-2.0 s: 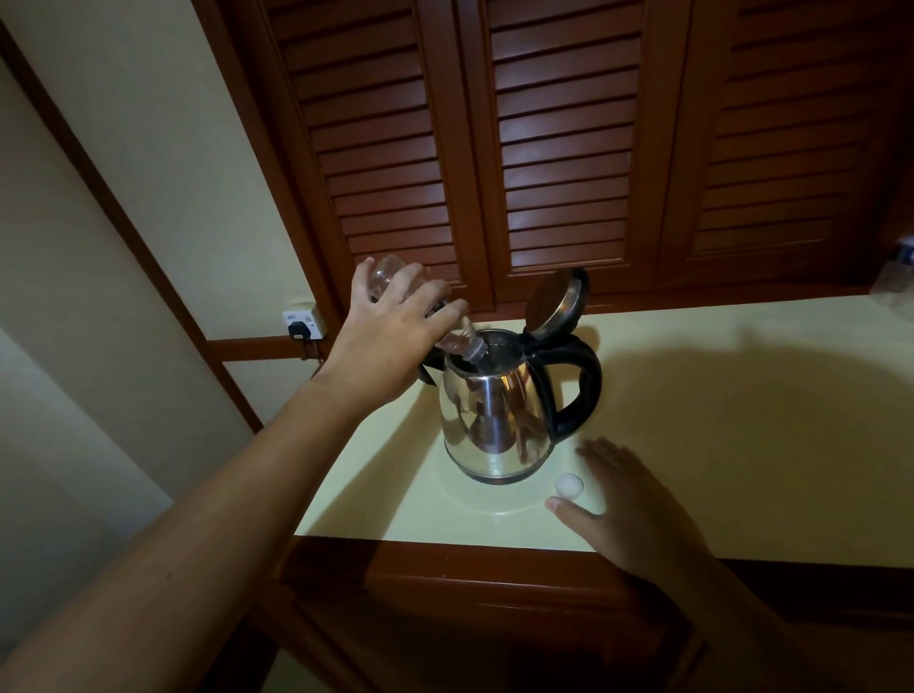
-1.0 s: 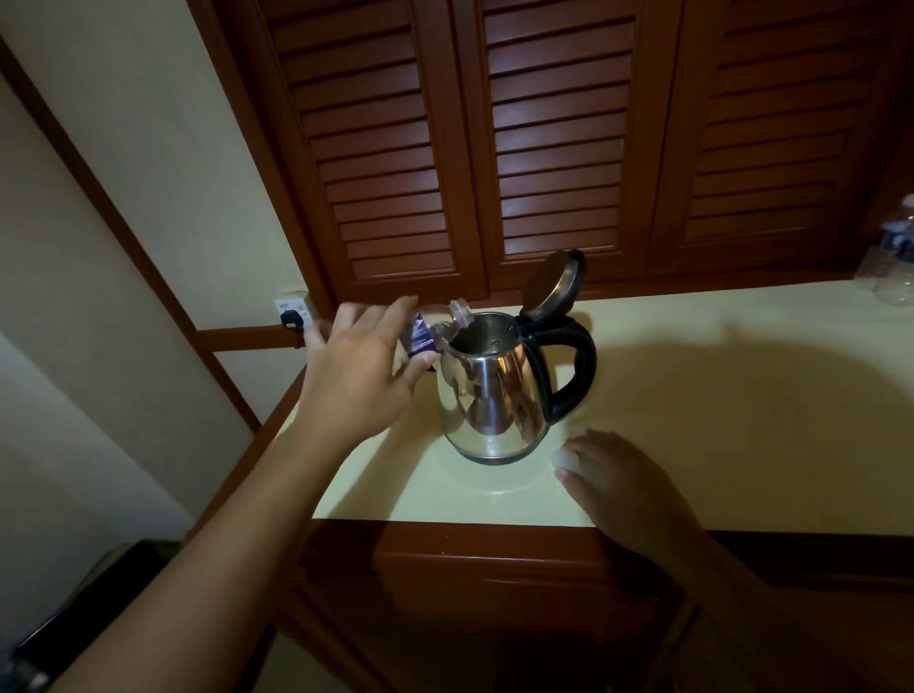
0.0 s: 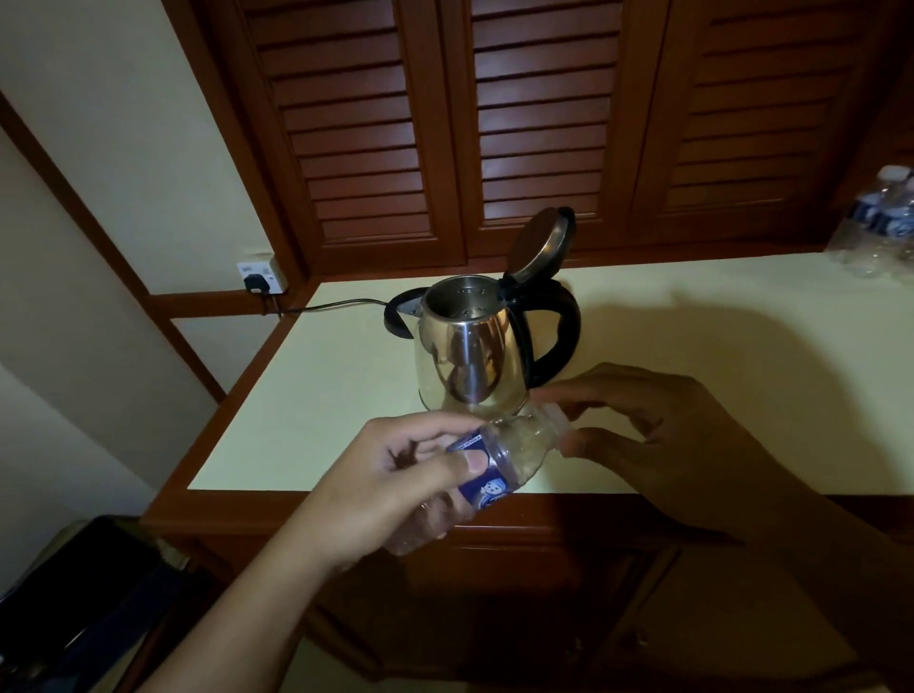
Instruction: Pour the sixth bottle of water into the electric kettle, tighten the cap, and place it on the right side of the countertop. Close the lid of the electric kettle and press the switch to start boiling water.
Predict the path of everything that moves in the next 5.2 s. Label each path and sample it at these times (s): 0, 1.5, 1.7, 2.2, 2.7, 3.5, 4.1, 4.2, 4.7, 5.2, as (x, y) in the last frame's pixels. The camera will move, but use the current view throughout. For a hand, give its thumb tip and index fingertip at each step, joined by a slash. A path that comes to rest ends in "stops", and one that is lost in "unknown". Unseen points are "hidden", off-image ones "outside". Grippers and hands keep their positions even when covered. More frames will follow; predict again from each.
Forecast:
clear plastic water bottle with blue label: (468, 476) outside outside outside outside outside hidden hidden hidden hidden
white bottle cap: (556, 421) outside outside outside outside outside hidden hidden hidden hidden
left hand: (478, 457)/(494, 428) outside outside outside outside (768, 307)/(766, 275) (566, 381)/(550, 338) (527, 375)/(511, 334) (421, 344)/(389, 303) (418, 348)/(400, 314)
right hand: (560, 442)/(531, 395) outside outside outside outside (826, 297)/(801, 270) (646, 318)/(625, 279) (625, 308)/(605, 266) (519, 255)/(529, 233) (440, 310)/(440, 283)

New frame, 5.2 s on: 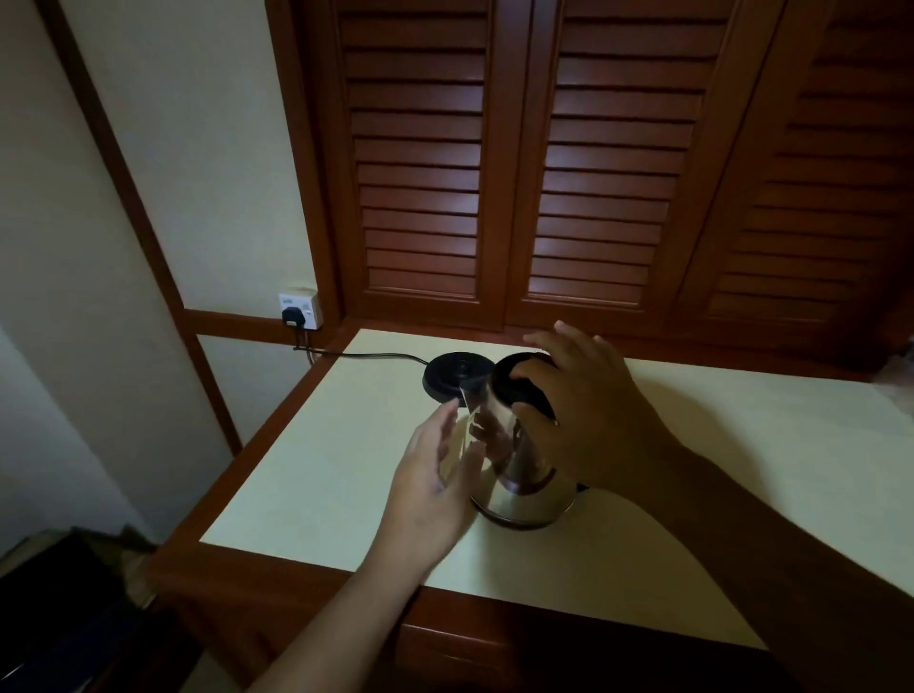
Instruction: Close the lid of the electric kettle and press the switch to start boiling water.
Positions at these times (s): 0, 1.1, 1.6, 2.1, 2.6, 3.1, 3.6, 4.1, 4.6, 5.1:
steel electric kettle with black handle and lid: (520, 443) (522, 440) (529, 444) (530, 442) (490, 364) (465, 329) (463, 326) (460, 325) (460, 332) (462, 333)
left hand: (488, 438)/(468, 394) (472, 446)/(484, 427) (489, 452)/(478, 410) (554, 494)/(497, 410) (511, 402)/(461, 333) (473, 357)/(445, 302) (467, 353)/(440, 295) (463, 349)/(443, 297) (456, 357)/(440, 319) (457, 362)/(442, 306)
right hand: (515, 401)/(514, 369) (519, 417)/(513, 380) (613, 438)/(668, 405) (607, 436)/(614, 430) (565, 359)/(567, 351) (530, 327)/(538, 323) (525, 324)/(533, 320) (522, 324)/(530, 320) (523, 337)/(532, 328) (519, 340)/(536, 321)

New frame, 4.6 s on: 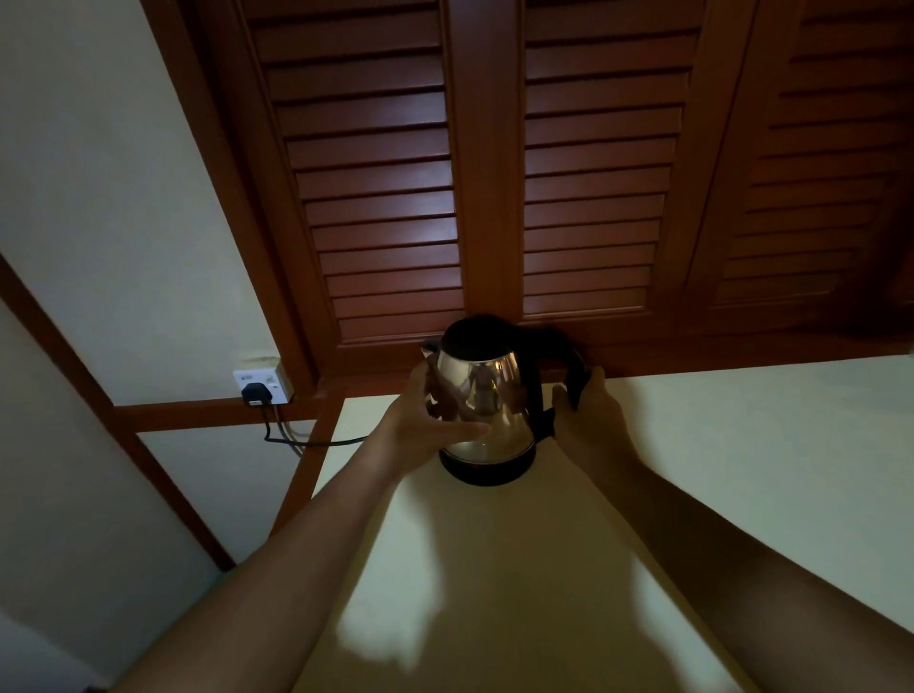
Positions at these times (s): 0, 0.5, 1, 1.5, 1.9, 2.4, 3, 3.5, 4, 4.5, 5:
left hand: (490, 435)/(452, 382) (490, 437)/(453, 368) (448, 436)/(451, 404) (447, 445)/(437, 426) (434, 455)/(427, 428) (433, 448)/(433, 419) (463, 446)/(438, 414) (474, 444)/(454, 417) (478, 441)/(445, 416) (447, 435)/(462, 415) (443, 457)/(455, 418)
right hand: (562, 389)/(569, 375) (557, 392)/(570, 365) (507, 442)/(503, 408) (515, 440)/(504, 404) (498, 464)/(505, 425) (491, 468)/(505, 419) (569, 437)/(574, 414) (558, 414)/(566, 394) (557, 410)/(562, 393) (564, 364)/(568, 320) (556, 367)/(554, 317)

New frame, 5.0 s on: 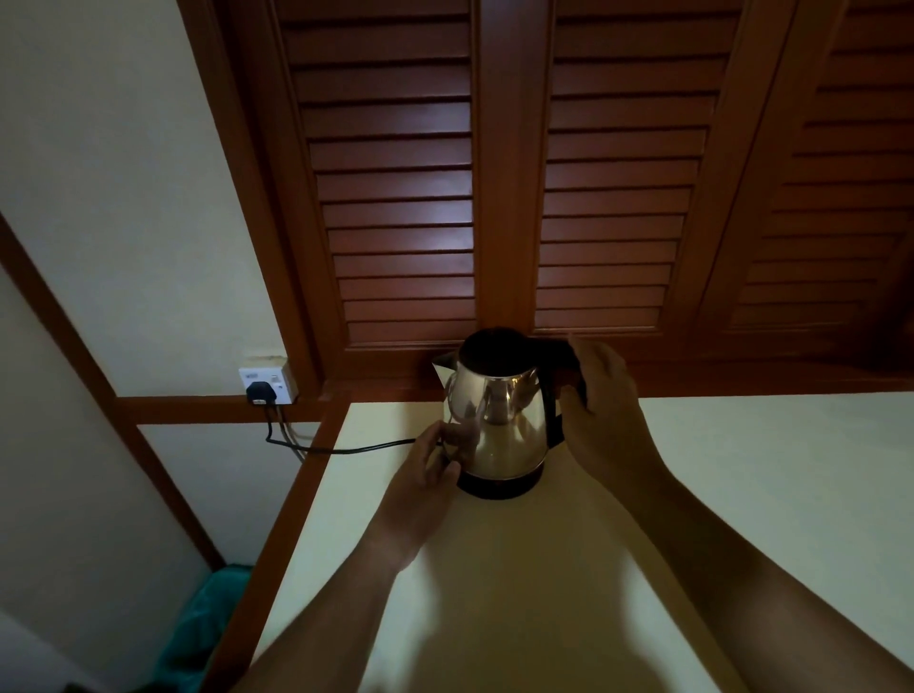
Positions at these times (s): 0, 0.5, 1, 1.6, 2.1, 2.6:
left hand: (450, 471)/(464, 431) (448, 472)/(467, 433) (444, 472)/(463, 431) (449, 476)/(455, 433) (446, 494)/(441, 436) (450, 510)/(445, 447)
right hand: (572, 385)/(572, 335) (568, 386)/(566, 336) (559, 461)/(569, 419) (542, 451)/(543, 430) (537, 510)/(542, 451) (541, 512)/(542, 453)

